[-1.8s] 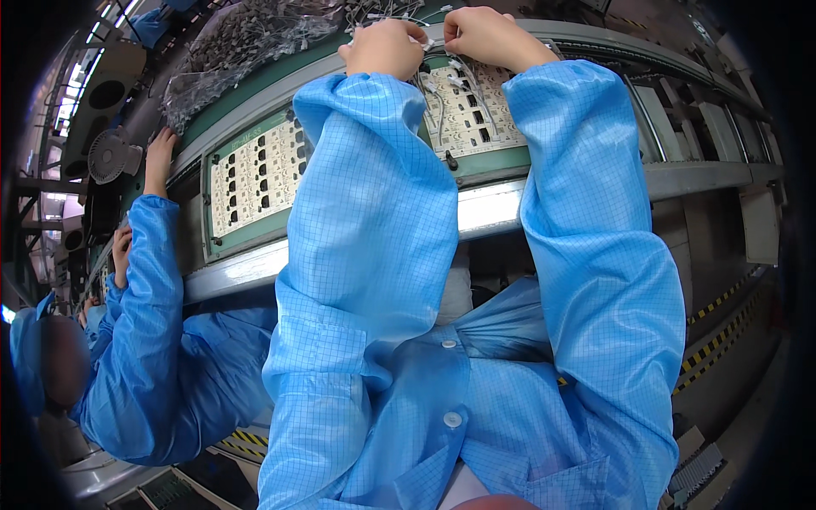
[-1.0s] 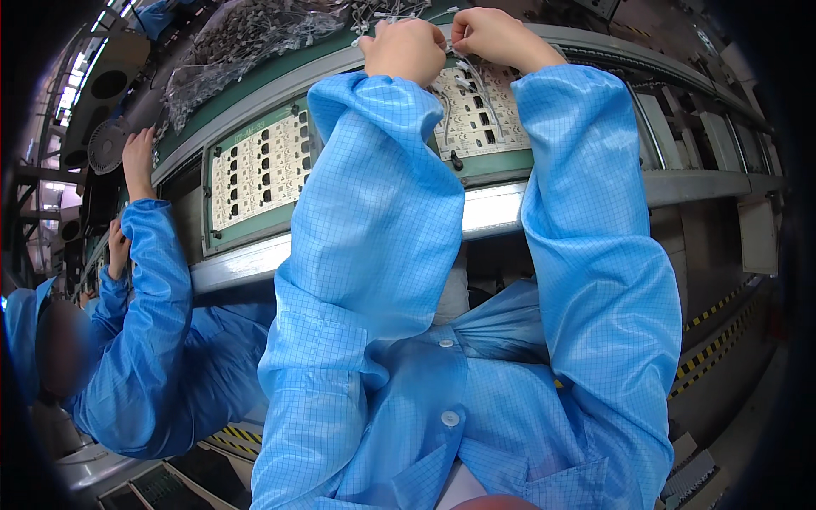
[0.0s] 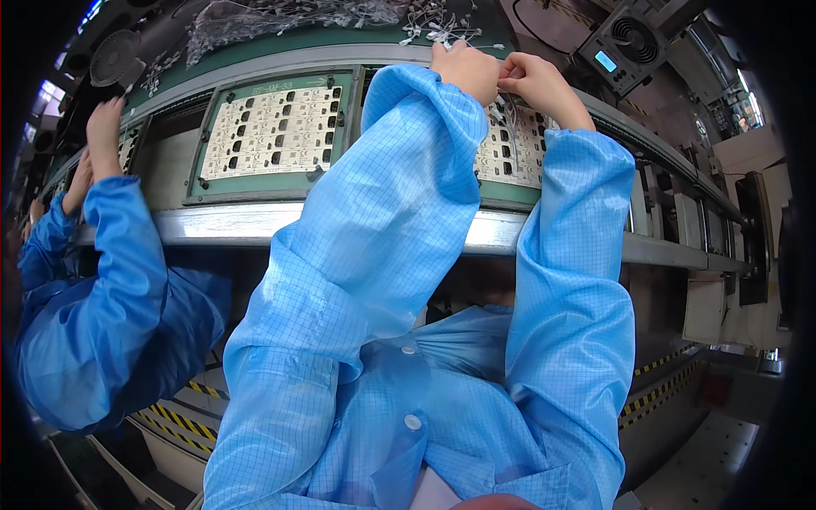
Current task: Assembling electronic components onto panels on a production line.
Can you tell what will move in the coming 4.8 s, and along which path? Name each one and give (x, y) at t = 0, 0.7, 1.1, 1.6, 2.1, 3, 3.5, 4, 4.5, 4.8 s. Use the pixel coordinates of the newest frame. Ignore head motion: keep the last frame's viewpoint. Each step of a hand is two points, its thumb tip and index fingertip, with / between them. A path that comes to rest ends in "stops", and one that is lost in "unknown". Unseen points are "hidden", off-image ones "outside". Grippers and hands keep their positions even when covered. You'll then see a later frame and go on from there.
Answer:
gray cable with white connectors: (498, 97) (495, 95) (496, 79) (500, 84) (496, 93) (493, 79) (493, 87) (502, 91) (505, 88) (499, 102)
left hand: (476, 85)/(485, 84) (468, 82)/(480, 83) (466, 72)/(478, 72) (454, 59)/(458, 52) (469, 80)/(484, 77) (482, 74)/(492, 70) (469, 72)/(487, 68) (468, 51)/(476, 51) (476, 81)/(490, 81) (475, 97)/(488, 95)
right hand: (496, 84)/(500, 79) (496, 85)/(497, 80) (503, 66)/(504, 64) (504, 68)/(502, 65) (500, 82)/(501, 74) (499, 82)/(503, 77) (494, 82)/(504, 80) (511, 70)/(503, 57) (512, 83)/(507, 71) (504, 94)/(507, 84)

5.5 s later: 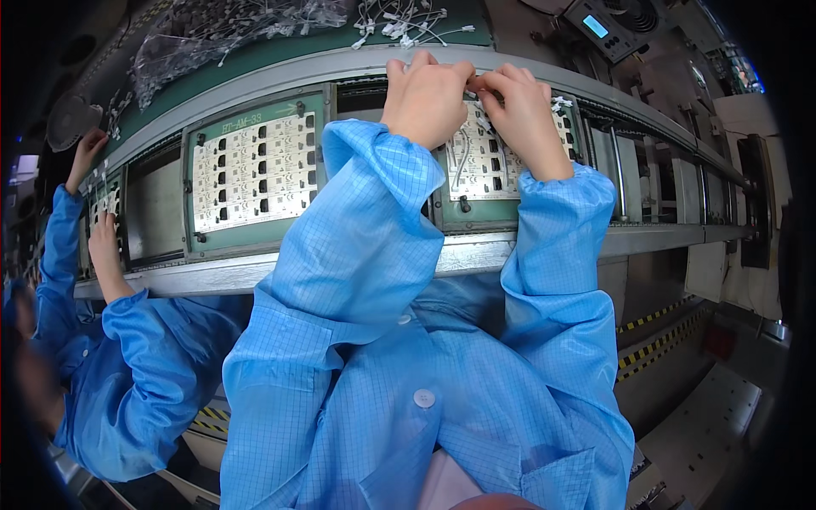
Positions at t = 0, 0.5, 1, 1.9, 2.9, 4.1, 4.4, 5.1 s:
green carrier tray with circuit panel: (502, 156) (502, 156) (502, 156) (502, 156) (505, 151) (674, 175) (684, 166) (710, 192)
gray cable with white connectors: (473, 92) (469, 86) (469, 85) (466, 86) (458, 85) hidden hidden hidden
left hand: (451, 96)/(465, 83) (342, 201)/(375, 168) (236, 258)/(237, 238) (224, 253)/(222, 239) (218, 261)/(215, 243) (193, 247)/(184, 226) (187, 269)/(171, 249) (188, 188)/(173, 186)
right hand: (485, 91)/(477, 85) (493, 86)/(481, 80) (483, 80)/(478, 73) (479, 80)/(476, 69) (461, 178)/(437, 170) (648, 198)/(645, 195) (666, 184)/(663, 173) (582, 105)/(563, 83)

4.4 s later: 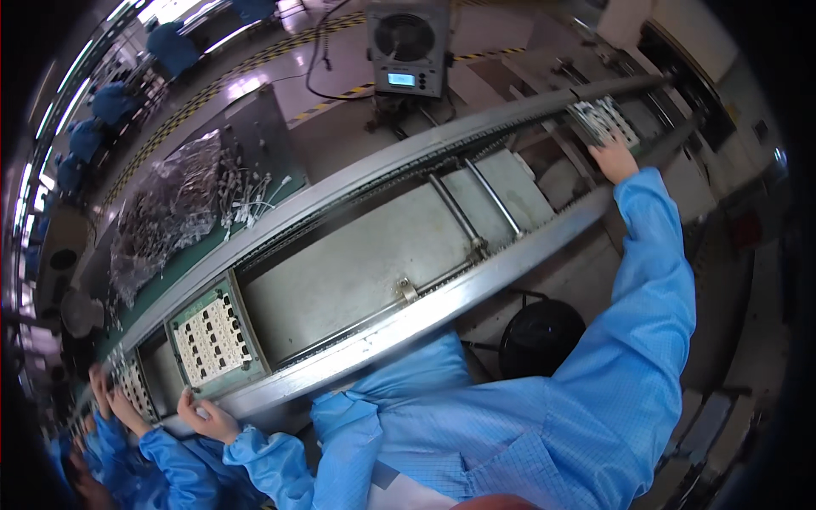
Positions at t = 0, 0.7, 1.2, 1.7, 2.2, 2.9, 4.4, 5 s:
green carrier tray with circuit panel: (604, 124) (629, 135) stops
green carrier tray with circuit panel: (212, 340) (223, 326) (231, 324) stops
gray cable with white connectors: hidden hidden hidden hidden (124, 278) (177, 293) stops
gray cable with white connectors: hidden hidden hidden hidden (222, 201) (204, 205) (204, 242) (202, 243)
left hand: (198, 400)/(183, 388) (184, 346)/(175, 344) (185, 338)/(184, 331) (151, 283)/(141, 276) (121, 290)/(119, 287) (183, 317)/(187, 314) (184, 323)/(186, 321) (185, 323)/(185, 322)
right hand: (598, 155)/(590, 147) (423, 165)/(391, 160) (291, 209)/(276, 212) (262, 214)/(255, 214) (229, 207)/(223, 198) (214, 219)/(215, 209) (200, 237)/(203, 231) (196, 238)/(199, 229)

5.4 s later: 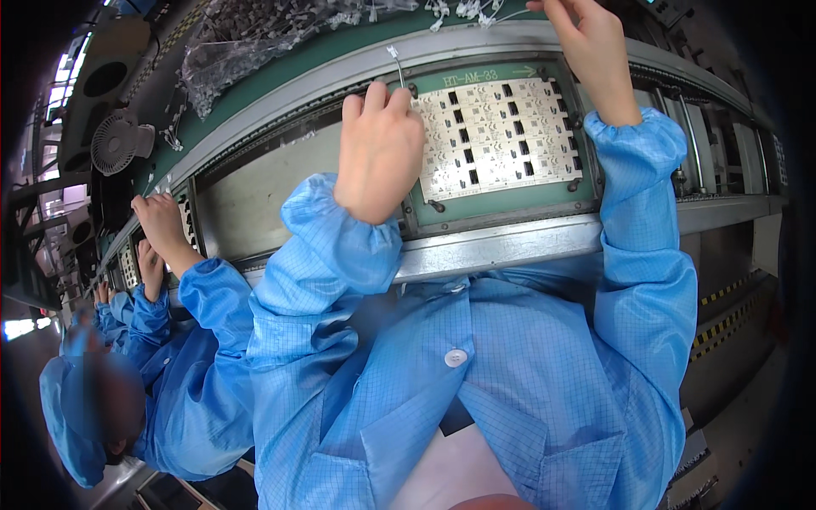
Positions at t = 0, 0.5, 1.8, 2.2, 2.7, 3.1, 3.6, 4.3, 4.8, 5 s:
gray cable with white connectors: (510, 15) (511, 3) (444, 63) stops
gray cable with white connectors: hidden hidden (380, 47) (386, 40) (340, 43) (363, 60) (387, 80) (388, 94) (383, 84) (385, 77)
gray cable with white connectors: hidden hidden hidden hidden hidden hidden (517, 4) (544, 45) (538, 51) (544, 47)
left hand: (411, 132)/(407, 129) (428, 15)/(432, 7) (393, 76)/(389, 61) (393, 78)/(382, 66) (354, 69)/(343, 61) (406, 108)/(407, 104) (402, 118)/(409, 105) (402, 134)/(400, 131) (399, 129)/(401, 126) (396, 128)/(400, 123)
right hand: outside (523, 22)/(528, 21) (475, 99)/(476, 95) (476, 101)/(477, 97) (493, 102)/(478, 93) (407, 34)/(405, 29) (508, 1)/outside (545, 23)/outside (549, 17)/(539, 9) (556, 14)/(548, 1)

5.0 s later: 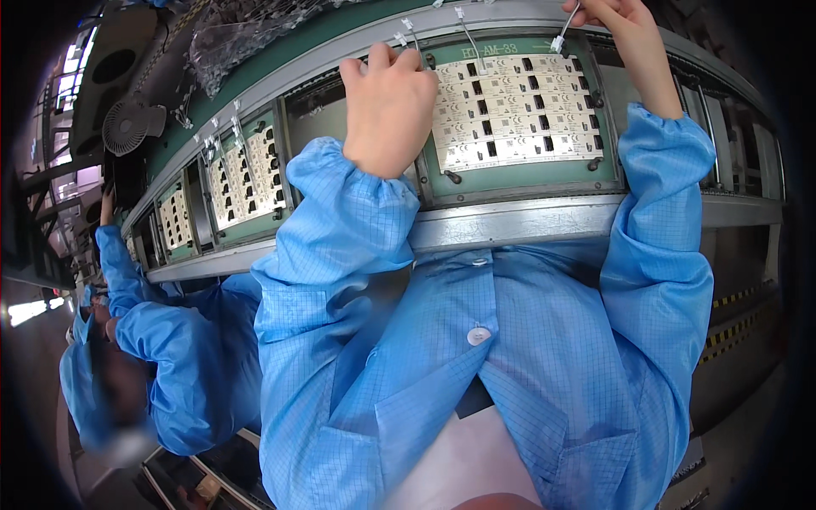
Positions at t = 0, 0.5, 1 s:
gray cable with white connectors: (404, 46) (404, 65) hidden
gray cable with white connectors: (567, 22) (548, 21) (560, 38)
left hand: (416, 95)/(420, 91) (437, 111)/(423, 109) outside
right hand: outside (597, 9)/outside (578, 24)/(575, 26)

